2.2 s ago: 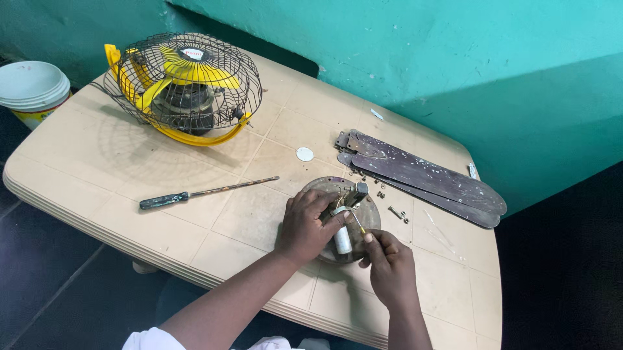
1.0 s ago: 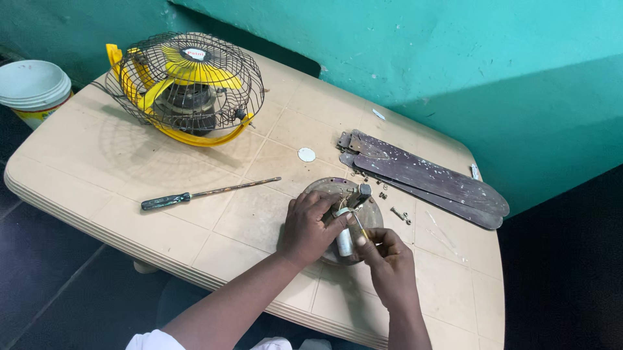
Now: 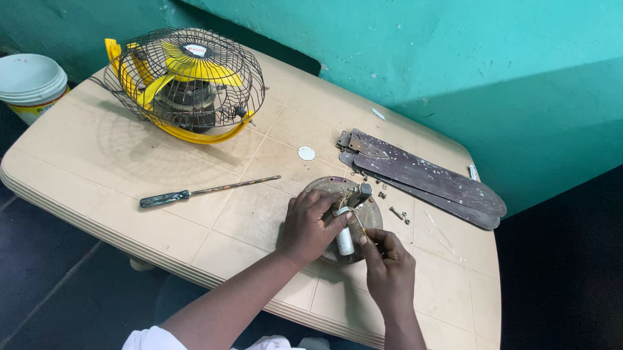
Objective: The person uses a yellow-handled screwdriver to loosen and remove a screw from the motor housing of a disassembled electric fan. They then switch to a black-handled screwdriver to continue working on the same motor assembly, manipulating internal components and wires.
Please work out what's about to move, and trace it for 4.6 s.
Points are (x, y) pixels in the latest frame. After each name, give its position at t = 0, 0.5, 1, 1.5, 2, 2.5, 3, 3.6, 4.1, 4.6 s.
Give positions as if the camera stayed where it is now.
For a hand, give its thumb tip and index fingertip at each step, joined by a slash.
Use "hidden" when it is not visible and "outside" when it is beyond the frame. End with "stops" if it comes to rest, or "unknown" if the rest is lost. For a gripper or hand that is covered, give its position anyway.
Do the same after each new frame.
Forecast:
yellow-handled screwdriver: (365, 232) (363, 234) (364, 233) (367, 232) (365, 232) (365, 232) (365, 229) (363, 233) (361, 229) (387, 215)
right hand: (365, 239)/(367, 235) (369, 237)/(362, 237) (363, 239)/(363, 234) (368, 238)/(366, 234) (365, 237)/(365, 235) (364, 239)/(367, 228) (366, 236)/(367, 231) (359, 234)/(357, 230) (365, 232)/(357, 237) (382, 222)/(379, 218)

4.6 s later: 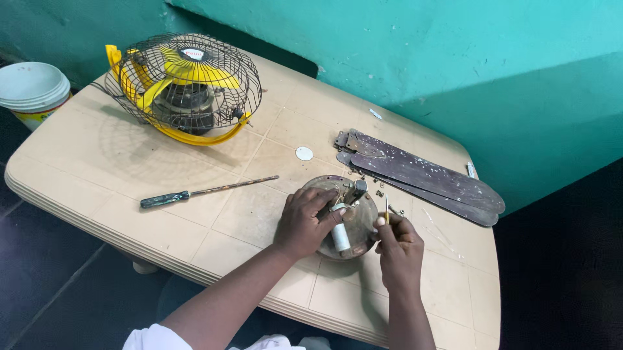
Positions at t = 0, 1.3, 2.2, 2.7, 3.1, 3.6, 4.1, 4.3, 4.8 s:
yellow-handled screwdriver: (386, 216) (383, 227) (372, 233) (380, 237) (382, 234) (381, 235) (367, 263) (360, 260) (360, 256)
white cylindrical capacitor: (340, 235) (317, 227) (316, 226) (311, 207) (312, 200) (316, 186) (339, 179) stops
left hand: (341, 214)/(334, 193) (324, 232)/(328, 197) (322, 234)/(321, 204) (319, 210)/(316, 190) (318, 212)/(311, 183) (309, 204)/(311, 175) (332, 240)/(334, 202) (330, 237)/(336, 205) (332, 237)/(337, 206)
right hand: (381, 222)/(378, 219) (368, 235)/(376, 219) (369, 235)/(380, 222) (371, 232)/(379, 225) (374, 227)/(383, 221) (374, 229)/(385, 226) (352, 261)/(359, 239) (346, 260)/(351, 236) (350, 258)/(351, 233)

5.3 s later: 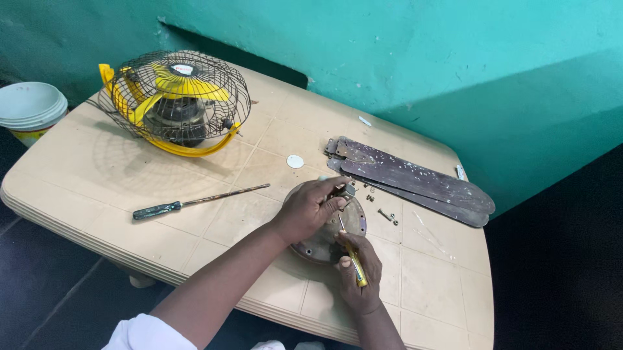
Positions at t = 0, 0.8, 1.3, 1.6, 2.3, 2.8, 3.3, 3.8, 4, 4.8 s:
yellow-handled screwdriver: (352, 255) (348, 256) (341, 251) (362, 229) (361, 211) (358, 210) stops
round metal fan motor housing: (325, 221) (323, 221) (325, 211) (321, 209) (331, 201) stops
left hand: (344, 203)/(347, 179) (342, 201)/(344, 176) (331, 172)/(331, 157) (339, 166)/(333, 152) (339, 156)/(333, 143) stops
right hand: (344, 254)/(343, 233) (337, 259)/(337, 234) (329, 254)/(331, 230) (352, 213)/(348, 200) (349, 203)/(353, 196) (351, 208)/(353, 198) stops

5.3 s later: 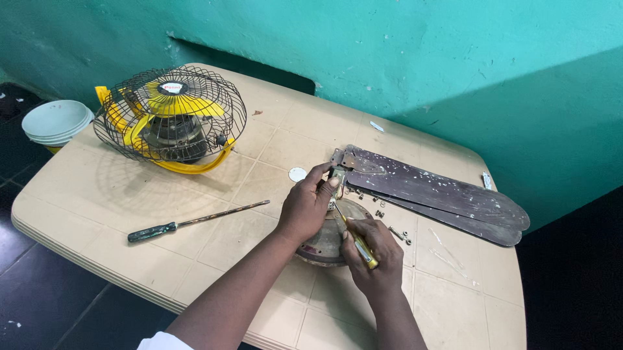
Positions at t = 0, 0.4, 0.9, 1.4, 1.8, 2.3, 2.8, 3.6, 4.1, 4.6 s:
yellow-handled screwdriver: (357, 241) (366, 238) (371, 234) (365, 234) stops
right hand: (348, 234)/(351, 222) (359, 227)/(357, 224) (358, 230)/(361, 221) (353, 232)/(362, 231) (351, 231)/(357, 226) (349, 230)/(355, 223) (352, 229)/(360, 229) stops

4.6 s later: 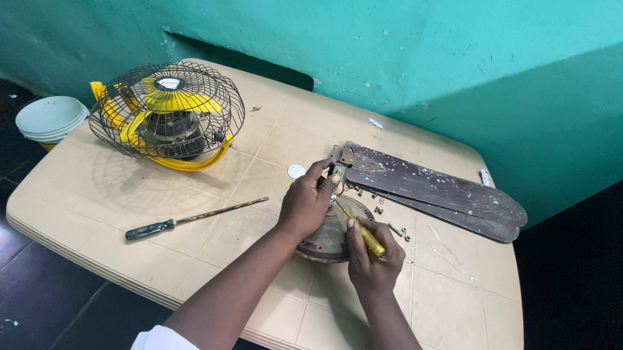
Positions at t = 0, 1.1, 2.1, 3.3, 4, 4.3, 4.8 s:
right hand: (353, 224)/(358, 225) (358, 221)/(360, 212) (347, 227)/(354, 219) (342, 224)/(346, 219) (361, 218)/(361, 215) (360, 221)/(362, 219) (349, 223)/(355, 220)

